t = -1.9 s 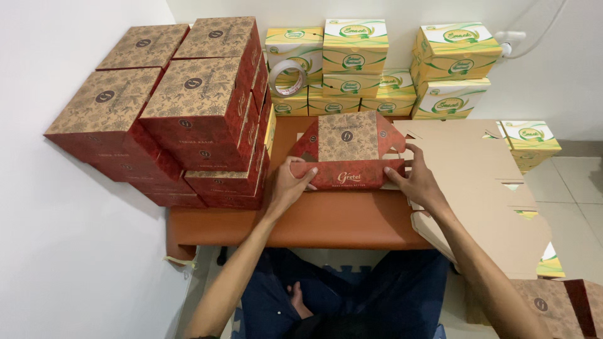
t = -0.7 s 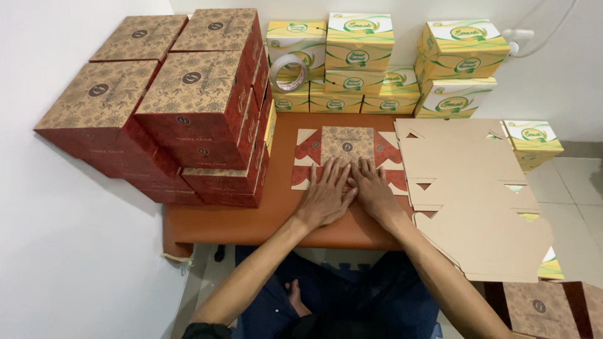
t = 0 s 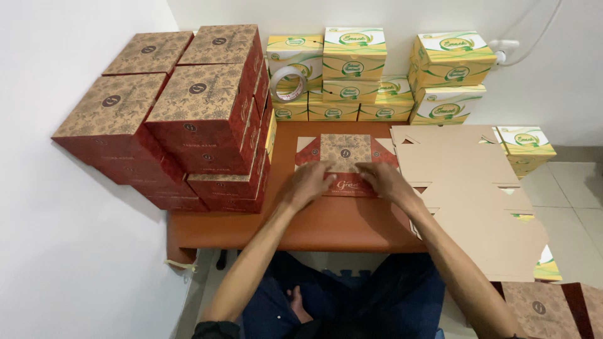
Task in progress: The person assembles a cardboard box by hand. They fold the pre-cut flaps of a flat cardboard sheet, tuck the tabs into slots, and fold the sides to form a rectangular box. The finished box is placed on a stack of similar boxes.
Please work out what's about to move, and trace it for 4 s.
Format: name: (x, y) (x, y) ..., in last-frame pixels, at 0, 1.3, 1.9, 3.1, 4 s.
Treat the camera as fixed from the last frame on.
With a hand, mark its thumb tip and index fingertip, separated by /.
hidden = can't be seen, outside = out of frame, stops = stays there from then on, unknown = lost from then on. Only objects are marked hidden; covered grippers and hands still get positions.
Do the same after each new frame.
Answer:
left hand: (334, 181)/(334, 170) (324, 177)/(306, 120) (325, 169)/(317, 144) (320, 186)/(326, 168) (297, 197)/(326, 180)
right hand: (362, 174)/(354, 165) (370, 175)/(379, 139) (372, 167)/(381, 157) (377, 191)/(361, 170) (402, 195)/(362, 183)

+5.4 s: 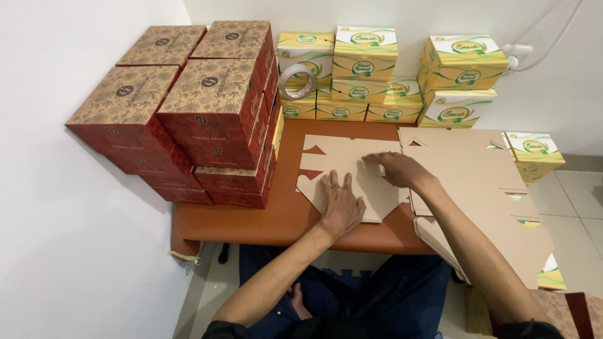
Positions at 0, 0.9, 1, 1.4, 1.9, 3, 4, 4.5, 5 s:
red and tan cardboard box blank: (352, 177) (333, 177) (331, 179) (336, 184) (335, 182) (344, 173) stops
left hand: (360, 199)/(347, 177) (333, 189)/(322, 174) (335, 187)/(321, 172) (341, 184)/(330, 167) (322, 179)/(341, 167) (359, 211)/(363, 192) (355, 212)/(365, 197) stops
right hand: (390, 169)/(366, 161) (375, 184)/(358, 175) (377, 191)/(361, 184) (370, 228)/(345, 220) (367, 205)/(364, 186) (372, 207)/(394, 192) (406, 181)/(418, 169) (403, 185)/(406, 187) (409, 191)/(404, 184)

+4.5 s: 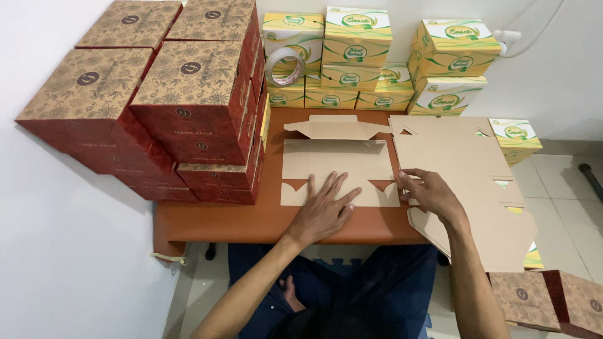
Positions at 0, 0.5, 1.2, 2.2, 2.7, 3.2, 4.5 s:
left hand: (352, 207)/(361, 191) (353, 207)/(362, 191) (353, 208)/(361, 190) (289, 200)/(299, 182) (306, 206)/(300, 198) (308, 207)/(304, 195) (317, 206)/(324, 173)
right hand: (398, 175)/(400, 176) (403, 181)/(397, 173) (376, 203)/(392, 166) (343, 204)/(349, 187) (343, 209)/(352, 185) (344, 211)/(350, 187) (346, 210)/(348, 189)

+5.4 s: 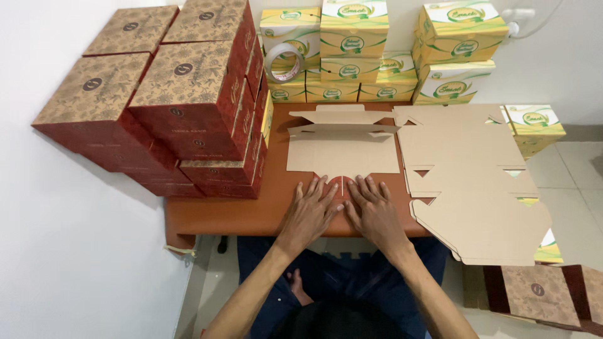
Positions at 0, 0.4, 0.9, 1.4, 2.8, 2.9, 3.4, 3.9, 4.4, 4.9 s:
left hand: (344, 205)/(339, 185) (325, 202)/(330, 164) (307, 195)/(305, 176) (327, 207)/(330, 171) (328, 164)/(328, 156) (329, 163)/(328, 153) (344, 190)/(344, 173) (343, 196)/(346, 175) stops
right hand: (345, 202)/(346, 182) (355, 199)/(356, 167) (380, 191)/(386, 162) (350, 202)/(356, 169) (357, 161)/(350, 150) (359, 161)/(350, 151) (358, 187)/(342, 165) (343, 194)/(346, 171) stops

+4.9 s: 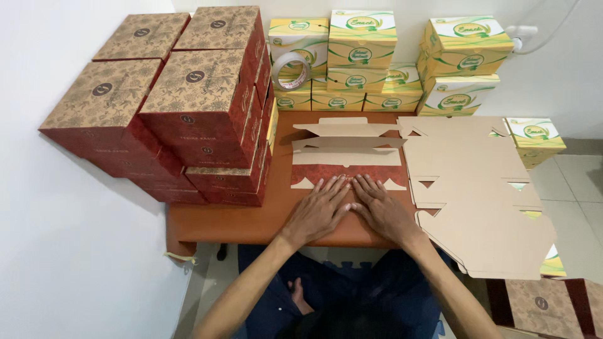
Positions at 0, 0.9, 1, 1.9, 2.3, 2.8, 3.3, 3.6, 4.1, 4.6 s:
left hand: (349, 207)/(352, 185) (343, 199)/(334, 207) (338, 204)/(330, 212) (350, 202)/(351, 181) (350, 205)/(350, 184) (348, 205)/(352, 185) (348, 209)/(349, 190) (342, 213)/(337, 200) (304, 164)/(306, 166) (303, 159)/(307, 151)
right hand: (350, 206)/(352, 181) (383, 192)/(388, 195) (380, 198)/(385, 200) (374, 163)/(380, 141) (382, 164)/(383, 140) (382, 170)/(392, 131) (338, 157)/(361, 139) (331, 167)/(354, 157) (357, 172)/(352, 157) (347, 172)/(355, 155)

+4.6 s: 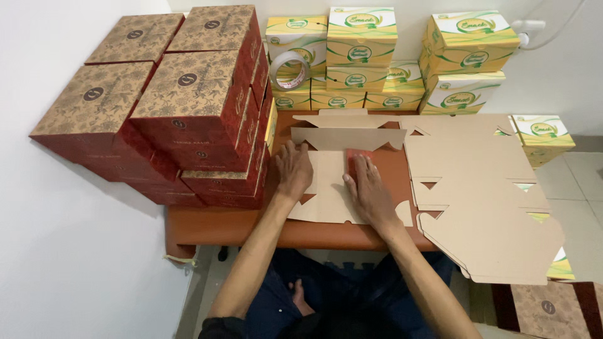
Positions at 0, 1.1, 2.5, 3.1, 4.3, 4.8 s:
red and tan cardboard box blank: (343, 168) (343, 170) (340, 186) (371, 166) (378, 159) (379, 158)
left hand: (301, 162)/(306, 153) (347, 169)/(338, 160) (328, 210)/(326, 177) (324, 155)/(348, 140) (342, 195)/(347, 190) (341, 177)/(339, 171)
right hand: (345, 176)/(353, 158) (347, 182)/(348, 163) (400, 137)/(406, 132) (446, 162)/(442, 147) (369, 175)/(366, 168) (365, 172)/(357, 168)

